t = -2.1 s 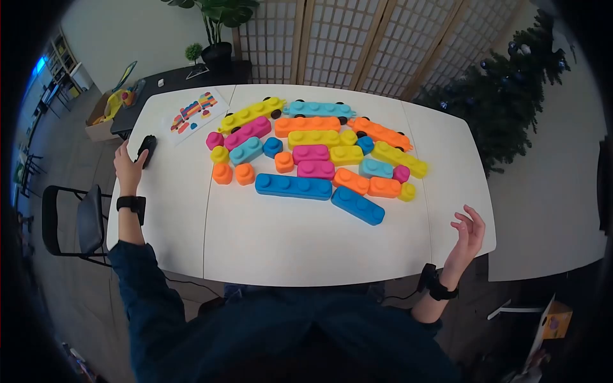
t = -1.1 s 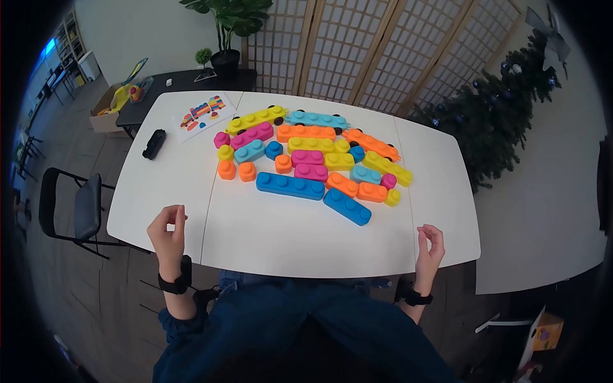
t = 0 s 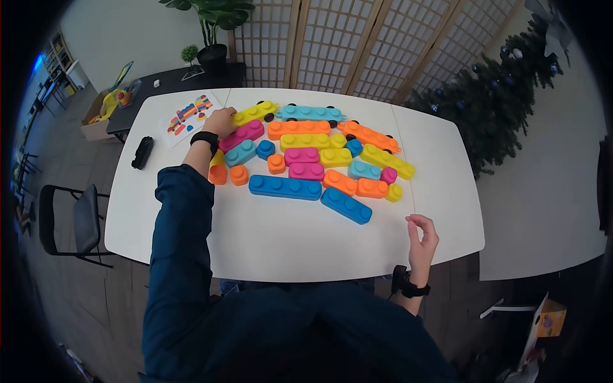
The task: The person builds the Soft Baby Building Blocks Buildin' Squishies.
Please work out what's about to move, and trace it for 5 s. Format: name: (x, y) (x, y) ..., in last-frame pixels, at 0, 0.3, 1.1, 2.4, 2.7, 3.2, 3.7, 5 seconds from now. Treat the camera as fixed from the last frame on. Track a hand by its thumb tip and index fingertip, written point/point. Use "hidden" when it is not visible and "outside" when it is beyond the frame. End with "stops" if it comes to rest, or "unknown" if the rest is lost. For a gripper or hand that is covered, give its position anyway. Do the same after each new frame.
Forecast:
yellow wheeled base block: (251, 114) (251, 113) (308, 220) stops
pink one-stud block: (211, 143) (211, 143) (211, 143) (211, 143) (211, 142) (205, 137) (277, 215) (276, 214)
left hand: (236, 126)/(234, 111) (234, 125)/(234, 111) (284, 226)/(292, 204) (269, 216)/(268, 195) (204, 143)/(210, 129) (204, 138)/(201, 128) (277, 219)/(280, 202) (231, 144)/(226, 133)
right hand: (410, 220)/(411, 216) (411, 221)/(411, 217) (367, 217)/(371, 200) (340, 224)/(340, 211) stops

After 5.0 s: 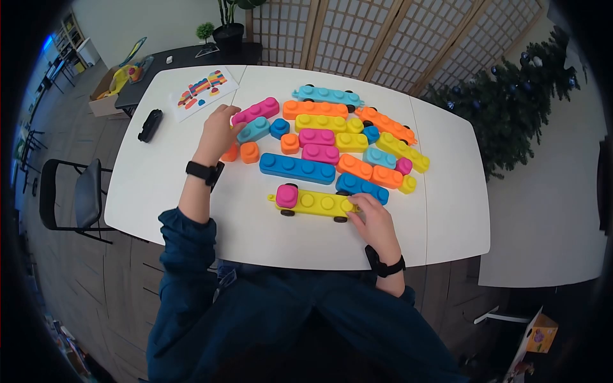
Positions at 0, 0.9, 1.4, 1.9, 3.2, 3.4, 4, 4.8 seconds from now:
pink three-stud block: (256, 112) (313, 154) (336, 194) (326, 200) stops
yellow one-stud block: (225, 132) (225, 132) (225, 132) (225, 132) (225, 132) (225, 132) (222, 132) (299, 194)
left hand: (243, 120)/(239, 109) (284, 151)/(289, 134) (298, 199)/(302, 173) (285, 202)/(287, 187) (287, 200)/(287, 186) (281, 202)/(282, 175) (211, 135)/(228, 118) (293, 206)/(302, 179)
right hand: (350, 211)/(352, 199) (350, 205)/(360, 178) (348, 208)/(351, 180) (338, 213)/(337, 188) (343, 207)/(349, 190) (346, 208)/(351, 189) (346, 209)/(351, 189) (341, 209)/(344, 189)

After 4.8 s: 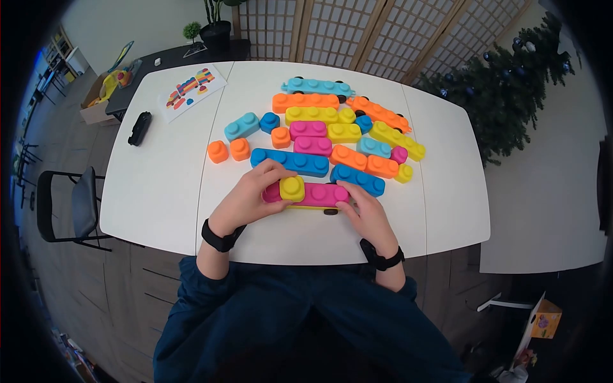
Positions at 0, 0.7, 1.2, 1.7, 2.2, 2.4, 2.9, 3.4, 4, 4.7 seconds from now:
light blue two-stud block: (241, 126) (241, 126) (241, 126) (243, 125) (260, 121) (301, 156) (333, 183) (325, 190) stops
left hand: (287, 201)/(295, 173) (292, 203)/(300, 175) (296, 203)/(298, 174) (236, 130)/(227, 118) (247, 125)/(242, 112) (283, 156)/(284, 138) (292, 192)/(292, 161) (284, 199)/(286, 176) stops
right hand: (337, 202)/(340, 181) (335, 202)/(338, 180) (336, 201)/(338, 181) (333, 202)/(336, 181) (334, 201)/(337, 177) (338, 189)/(346, 159) (345, 191)/(349, 166) (336, 197)/(339, 176) stops

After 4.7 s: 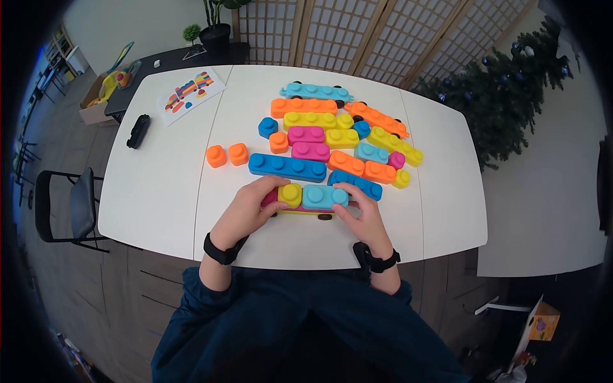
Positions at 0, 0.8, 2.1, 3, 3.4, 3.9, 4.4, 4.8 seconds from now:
yellow wheeled base block: (299, 213) (293, 213) hidden (288, 215) (288, 215) (291, 213) (289, 214) (283, 213)
pink one-stud block: (270, 197) (255, 196) (255, 196) (255, 196) (255, 196) (255, 196) (255, 196) (250, 197)
pink three-stud block: (311, 210) (311, 210) (311, 210) (311, 210) hidden hidden hidden (291, 210)
yellow one-stud block: (289, 195) (276, 195) stops
light blue two-stud block: (325, 197) (319, 198) hidden (313, 205) (313, 205) (313, 205) (305, 210) (305, 209)
orange one-stud block: (216, 156) (216, 155) (298, 191) stops
orange one-stud block: (238, 154) (238, 154) (238, 154) (272, 147) (324, 177) (324, 192) stops
left hand: (284, 202)/(286, 181) (214, 161)/(211, 146) (293, 205)/(296, 174) (267, 158)/(274, 124) (313, 197)/(321, 156) (293, 204)/(296, 178) (285, 211)/(282, 167) (258, 211)/(260, 185)

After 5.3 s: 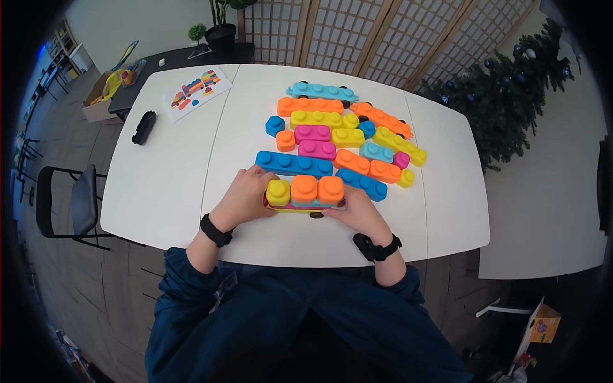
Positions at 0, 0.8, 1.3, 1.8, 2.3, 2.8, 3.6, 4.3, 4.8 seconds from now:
yellow wheeled base block: (291, 212) (248, 117) (251, 119) (247, 124) stops
pink three-stud block: (301, 208) (251, 108) (254, 111) (250, 114) stops
yellow one-stud block: (278, 192) (227, 106) stops
light blue two-stud block: (312, 203) (253, 95) (257, 99) stops
orange one-stud block: (304, 189) (241, 86) stops
orange one-stud block: (330, 190) (257, 76) (260, 81) stops
light blue wheeled base block: (322, 92) (322, 92) (322, 92) (322, 92) (320, 92) (326, 76) (314, 203) stops
left hand: (272, 208)/(276, 182) (232, 126)/(222, 109) (237, 130)/(225, 111) (259, 158)/(254, 153) (260, 178)/(258, 176) (257, 176)/(255, 172) (285, 217)/(291, 183) (289, 213)/(294, 189) (288, 212)/(290, 187)
right hand: (323, 210)/(325, 188) (331, 190)/(334, 164) (353, 185)/(356, 160) (361, 100)/(363, 88) (336, 95)/(329, 84) (344, 87)/(341, 71) (335, 214)/(331, 190) (347, 208)/(349, 195) (347, 207)/(349, 193)

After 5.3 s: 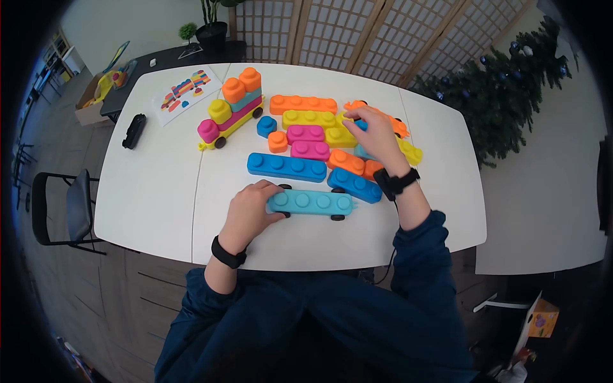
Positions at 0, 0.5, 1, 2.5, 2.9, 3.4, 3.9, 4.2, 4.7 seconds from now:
light blue wheeled base block: (311, 202) (311, 202) (311, 202) (306, 213) stops
orange four-stud block: (303, 104) (304, 105) (338, 99) (308, 200) stops
blue one-stud block: (266, 125) (266, 125) (266, 125) (266, 125) (266, 125) (266, 125) (268, 125) (266, 122) (272, 192)
left hand: (281, 214)/(282, 191) (280, 216)/(280, 192) (282, 215)/(282, 191) (271, 206)/(272, 186) (273, 207)/(271, 189) (270, 201)/(271, 185) (269, 128)/(269, 115) (266, 121)/(266, 111) (264, 195)/(280, 160)
right hand: (345, 121)/(348, 115) (327, 104)/(330, 98) (371, 108)/(377, 102) (341, 204)/(345, 191) (339, 206)/(346, 192) stops

